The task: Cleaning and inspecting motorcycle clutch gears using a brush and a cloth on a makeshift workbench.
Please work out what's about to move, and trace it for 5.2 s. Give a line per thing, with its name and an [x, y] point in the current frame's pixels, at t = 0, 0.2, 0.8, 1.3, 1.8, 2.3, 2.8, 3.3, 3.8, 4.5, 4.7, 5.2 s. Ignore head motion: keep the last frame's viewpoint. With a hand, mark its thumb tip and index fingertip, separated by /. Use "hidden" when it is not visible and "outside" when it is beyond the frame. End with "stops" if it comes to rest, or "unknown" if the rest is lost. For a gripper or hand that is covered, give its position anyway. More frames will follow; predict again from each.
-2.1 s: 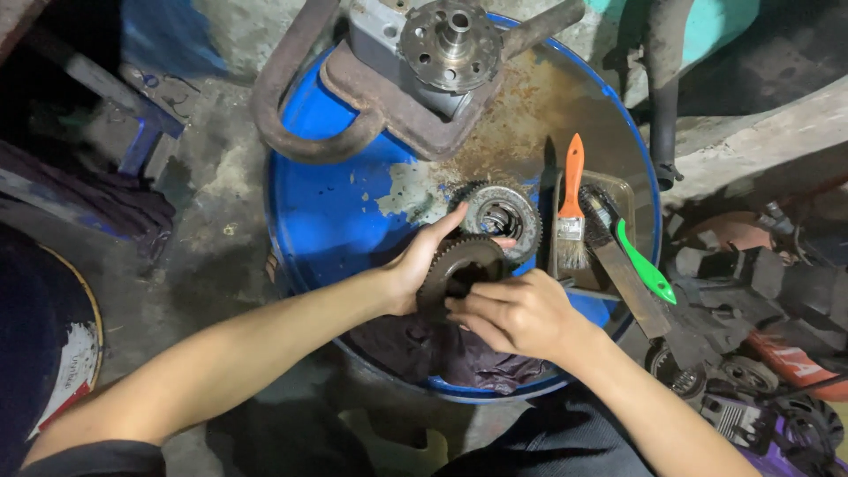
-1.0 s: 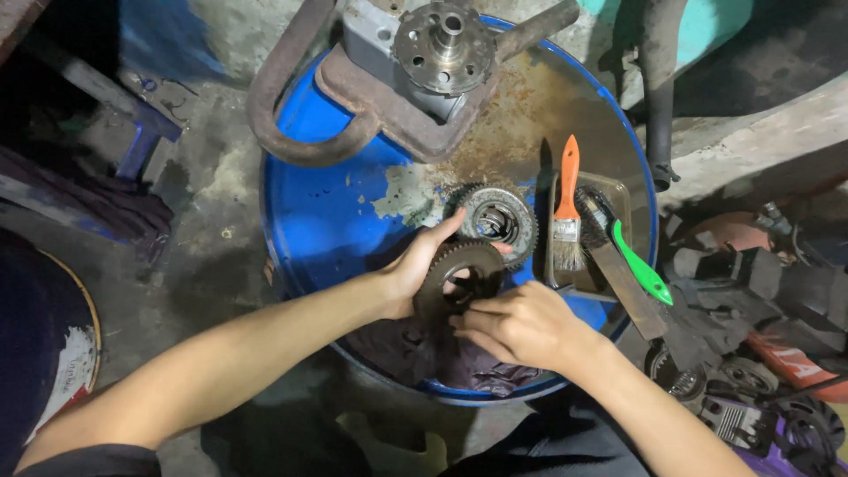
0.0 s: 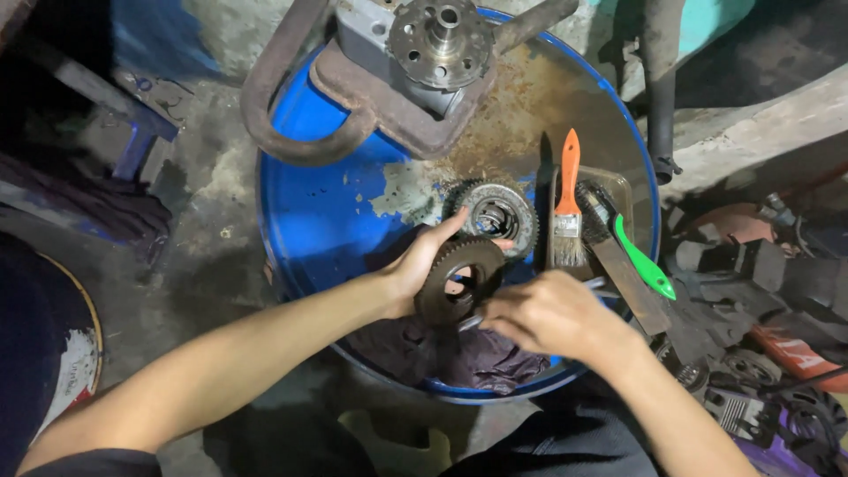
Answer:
dark steel ring gear: [458, 282] [460, 280] [460, 284] [457, 280] [458, 282] [457, 283] [460, 279] [460, 278] [461, 281] [422, 334] [418, 339] [412, 335]
small dark toothbrush: [530, 303] [527, 268] [535, 305] [509, 249] [534, 295] [510, 271] [549, 277] [502, 295] [542, 264] [479, 331] [467, 338] [483, 301]
left hand: [468, 206]/[510, 244] [470, 208]/[506, 243] [470, 208]/[512, 247] [468, 216]/[494, 250] [465, 209]/[509, 247] [459, 210]/[492, 245] [472, 210]/[507, 242] [462, 204]/[506, 241] [466, 207]/[506, 244] [405, 290]/[443, 231] [391, 298]/[430, 254] [381, 302]/[426, 252]
right hand: [489, 324]/[495, 321] [522, 277]/[534, 278] [480, 326]/[487, 326] [491, 260]/[508, 270] [496, 313]/[502, 315] [470, 274]/[481, 284] [515, 292]/[527, 293] [451, 302]/[465, 314] [525, 270]/[535, 267] [454, 333]/[467, 345] [442, 343]/[449, 350] [439, 319]/[447, 306]

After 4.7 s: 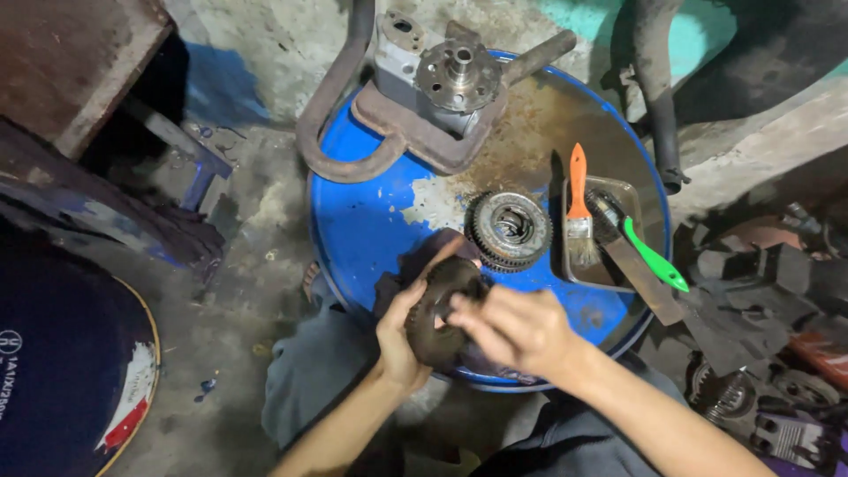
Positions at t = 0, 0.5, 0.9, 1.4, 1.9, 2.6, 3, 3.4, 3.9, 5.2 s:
dark steel ring gear: [443, 311] [438, 305] [443, 287] [470, 222] [468, 224] [466, 232] [462, 233] [459, 233] [459, 232] [461, 259]
small dark toothbrush: [484, 302] [496, 272] [495, 260] [507, 227] [506, 236] [503, 257] [520, 227] [513, 225] [507, 240] [518, 276]
left hand: [419, 274]/[451, 242] [411, 276]/[447, 238] [416, 242]/[454, 225] [455, 183]/[487, 149] [427, 177]/[486, 157] [456, 196]/[484, 166] [456, 206]/[480, 171] [448, 205]/[472, 168] [451, 204]/[475, 165] [454, 224]/[489, 191]
right hand: [463, 305]/[470, 314] [460, 288]/[467, 278] [467, 261]/[471, 262] [495, 224]/[497, 214] [484, 233]/[484, 230] [476, 248]/[476, 243] [500, 221]/[505, 217] [495, 218]/[499, 215] [485, 232]/[488, 228] [508, 276]/[504, 256]

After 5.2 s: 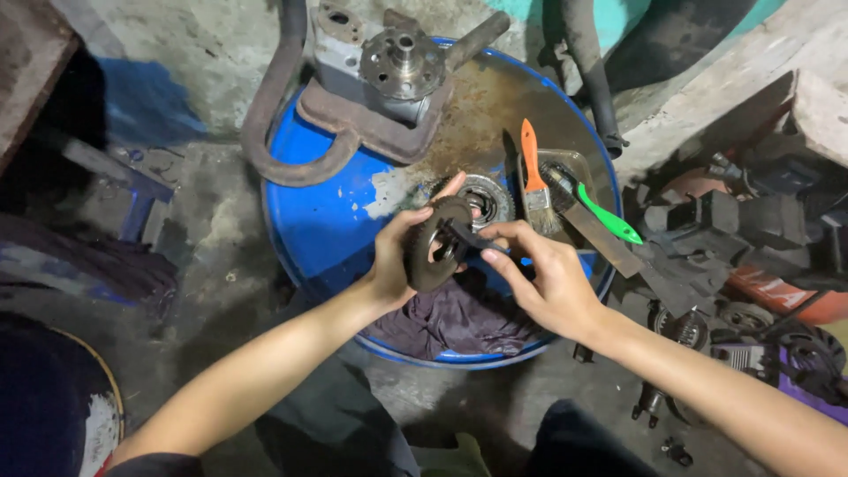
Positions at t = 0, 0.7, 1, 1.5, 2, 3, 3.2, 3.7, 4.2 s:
dark steel ring gear: [439, 244] [439, 235] [436, 239] [432, 228] [426, 213] [408, 220] [421, 234] [423, 237] [412, 230]
small dark toothbrush: [497, 250] [496, 231] [496, 237] [509, 242] [491, 247] [489, 225] [488, 203] [486, 173] [460, 160]
left hand: [427, 209]/[456, 174] [417, 195]/[452, 164] [409, 199]/[448, 170] [397, 186]/[458, 170] [395, 178]/[453, 164] [368, 190]/[425, 168] [382, 201]/[439, 188] [389, 199]/[450, 194] [373, 193]/[432, 180]
right hand: [487, 252]/[481, 233] [489, 231]/[483, 213] [496, 232]/[486, 227] [512, 243]/[502, 221] [496, 257]/[494, 229] [492, 235]/[484, 213] [475, 209]/[463, 201] [472, 186]/[494, 172] [468, 152]/[474, 134]

